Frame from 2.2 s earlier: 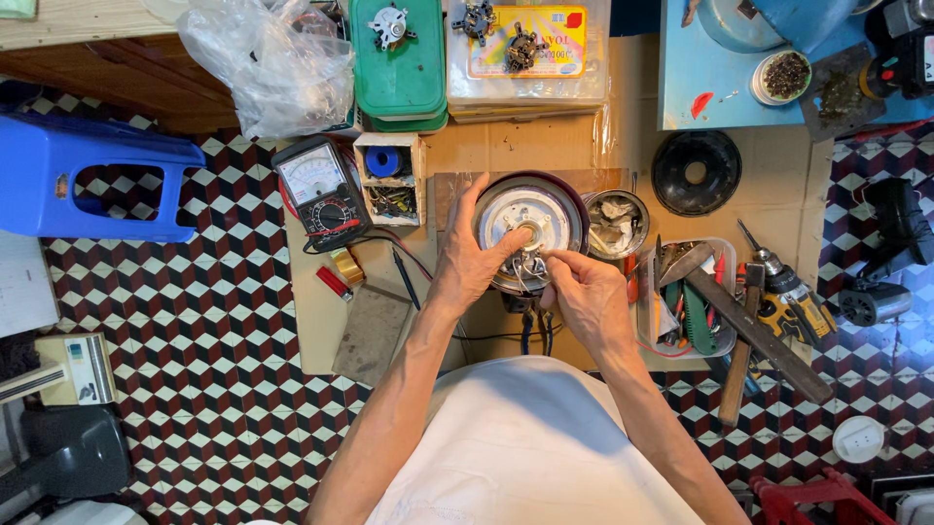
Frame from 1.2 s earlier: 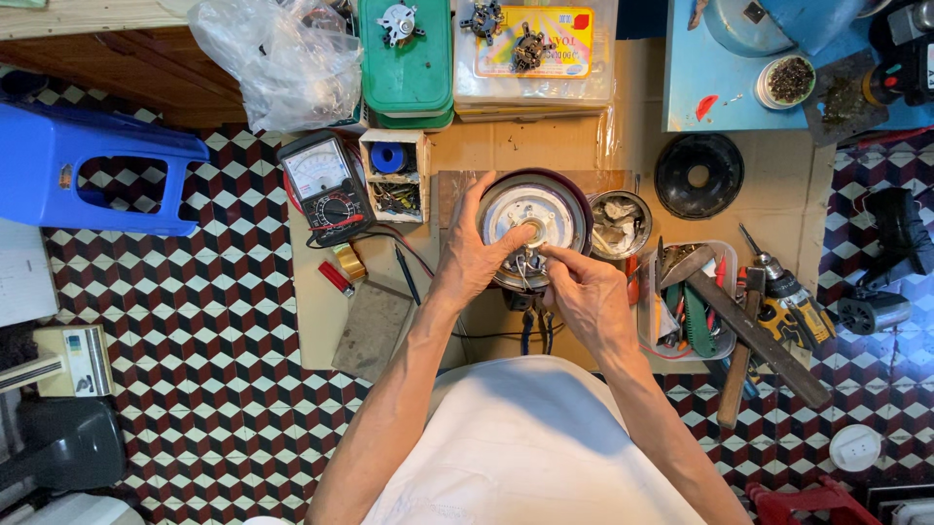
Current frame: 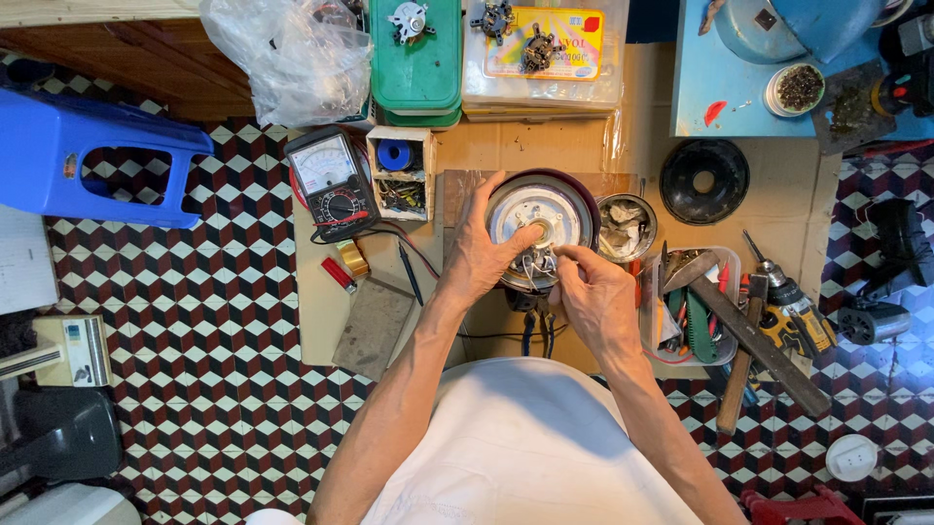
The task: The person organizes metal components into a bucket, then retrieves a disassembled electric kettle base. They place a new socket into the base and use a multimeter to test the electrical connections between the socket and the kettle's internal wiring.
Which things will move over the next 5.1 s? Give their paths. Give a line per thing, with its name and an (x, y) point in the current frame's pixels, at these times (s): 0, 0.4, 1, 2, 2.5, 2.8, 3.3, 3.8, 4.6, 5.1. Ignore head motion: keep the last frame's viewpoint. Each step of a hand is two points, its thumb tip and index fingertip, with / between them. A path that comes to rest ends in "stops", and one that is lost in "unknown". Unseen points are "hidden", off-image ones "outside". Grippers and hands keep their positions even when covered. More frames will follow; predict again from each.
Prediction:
dark electric kettle with exposed wiring: (541, 230) (541, 231) (541, 229) (540, 229) (537, 233) (534, 224) (543, 234) (537, 228) (519, 241) (523, 243)
left hand: (539, 233)/(501, 174) (539, 233)/(500, 174) (540, 232)/(502, 174) (538, 232)/(501, 176) (537, 230)/(501, 172) (538, 222)/(485, 179) (527, 181)/(528, 153) (481, 218)/(472, 176) (496, 294)/(458, 255) (520, 254)/(460, 197)
right hand: (561, 261)/(551, 255) (562, 261)/(551, 257) (562, 259)/(550, 254) (561, 260)/(550, 254) (571, 253)/(557, 250) (757, 139)/(753, 128) (776, 92)/(777, 81) (772, 106)/(773, 114) (551, 257)/(555, 249) (549, 247)/(556, 234)

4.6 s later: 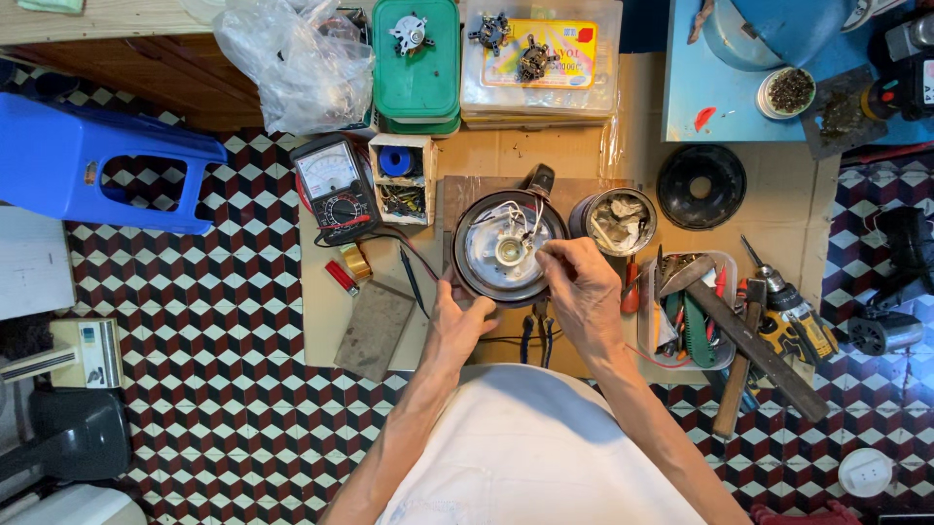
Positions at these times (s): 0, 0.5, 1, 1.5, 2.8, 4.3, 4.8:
large hammer with dark handle: (741, 335) (741, 335) (741, 335) (741, 335) (741, 335) (797, 325) (766, 332)
left hand: (489, 297)/(454, 261) (511, 258)/(454, 203) (513, 259)/(454, 206) (515, 256)/(456, 205) (521, 261)/(463, 211) (613, 343)/(591, 377) (638, 347)/(587, 313)
right hand: (540, 260)/(544, 252) (539, 250)/(545, 237) (534, 247)/(541, 239) (534, 241)/(541, 239) (719, 360)/(693, 367) (741, 311)/(764, 284) (744, 358)/(755, 339)

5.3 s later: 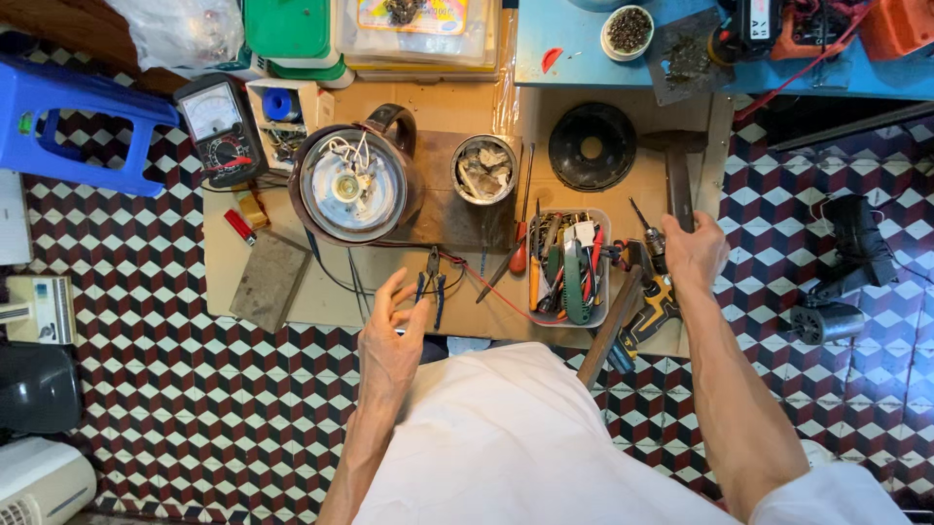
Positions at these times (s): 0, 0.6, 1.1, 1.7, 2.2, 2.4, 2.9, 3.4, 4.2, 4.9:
dark electric kettle with exposed wiring: (355, 182) (355, 182) (355, 182) (355, 182) (355, 182) (355, 182) (355, 182) (351, 204) (359, 210) (361, 209)
large hammer with dark handle: (680, 193) (651, 214) stops
green utility knife: (574, 284) (573, 270) (562, 275) (586, 260) (555, 273) stops
metal screwdriver with loop handle: hidden hidden hidden hidden hidden hidden (522, 258) (416, 240) (387, 207) (377, 205)
left hand: (422, 305)/(400, 274) (431, 302)/(422, 272) (430, 307)/(427, 278) (436, 307)/(435, 279) (425, 315)/(425, 288) (424, 313)/(423, 288) (288, 234)/(295, 218) (301, 200)/(277, 156) (329, 208)/(305, 168) (329, 205)/(307, 166)
right hand: (665, 217)/(685, 214) (553, 295)/(579, 287) (558, 295)/(574, 281) (583, 281)/(595, 276) (591, 268)/(599, 277) (597, 274)/(604, 274) (529, 246)/(557, 198) (392, 232)/(388, 219) (359, 195)/(363, 184) (358, 201)/(358, 187)

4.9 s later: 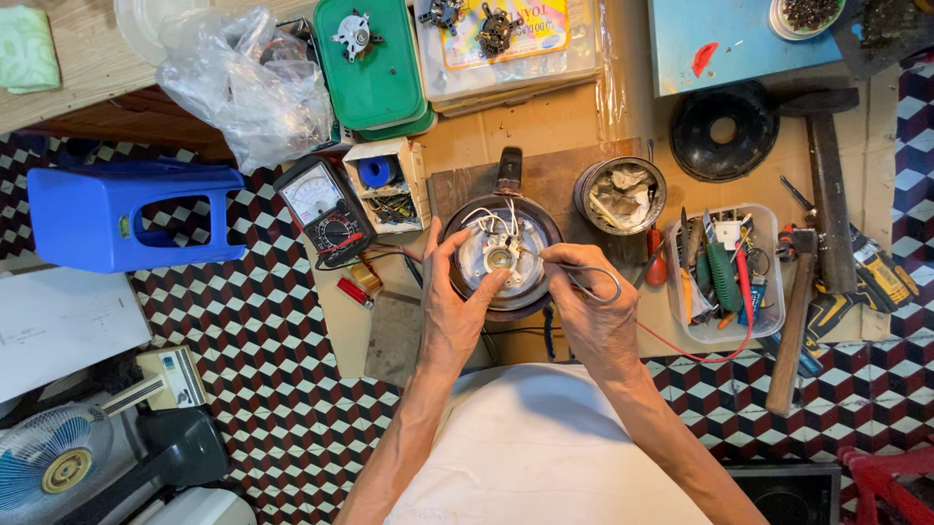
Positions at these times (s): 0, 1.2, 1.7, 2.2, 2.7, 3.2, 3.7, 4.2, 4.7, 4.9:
metal screwdriver with loop handle: (576, 271) (555, 305) (552, 305) (565, 278) (553, 271) (559, 265) (561, 264) (579, 275) (594, 271) (588, 271)
left hand: (504, 273)/(465, 234) (504, 274)/(464, 233) (503, 278)/(461, 235) (503, 282)/(462, 237) (501, 282)/(463, 237) (502, 284)/(464, 238) (502, 284)/(464, 238) (503, 284)/(464, 238) (493, 262)/(438, 228) (504, 259)/(433, 210)
right hand: (550, 270)/(548, 255) (532, 281)/(531, 265) (528, 279)/(521, 260) (525, 262)/(518, 245) (519, 261)/(512, 242) (520, 262)/(517, 239) (518, 261)/(518, 242) (530, 262)/(527, 250) (548, 260)/(547, 246) (544, 262)/(546, 246)

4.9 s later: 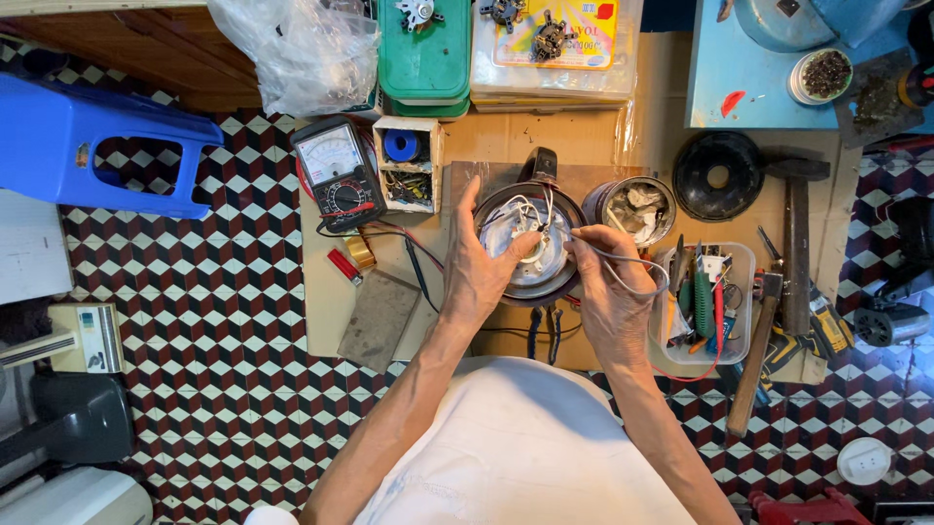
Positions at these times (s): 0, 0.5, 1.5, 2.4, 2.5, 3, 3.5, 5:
metal screwdriver with loop handle: (619, 260) (607, 256) (609, 254) (607, 252) (608, 253) (607, 251) (604, 253) (643, 242)

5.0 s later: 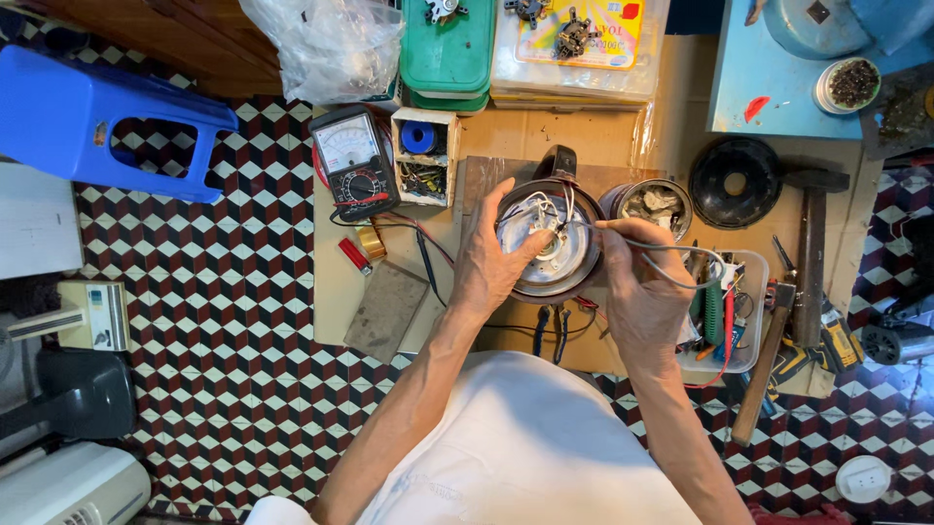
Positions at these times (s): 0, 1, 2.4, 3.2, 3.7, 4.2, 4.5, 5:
metal screwdriver with loop handle: (660, 249) (561, 195) (651, 226) (651, 270) (649, 264) (601, 318) (600, 305) (596, 303)
left hand: (548, 237)/(508, 182) (540, 228)/(523, 195) (557, 229)/(544, 206) (558, 232)/(548, 203) (558, 230)/(548, 201) (511, 254)/(510, 211) (529, 276)/(503, 214) (538, 271)/(505, 206)
right hand: (605, 238)/(608, 226) (537, 202)/(538, 192) (591, 213)/(593, 207) (601, 258)/(601, 249) (599, 256)/(598, 246) (567, 298)/(569, 285) (566, 287)/(568, 275) (564, 286)/(566, 273)

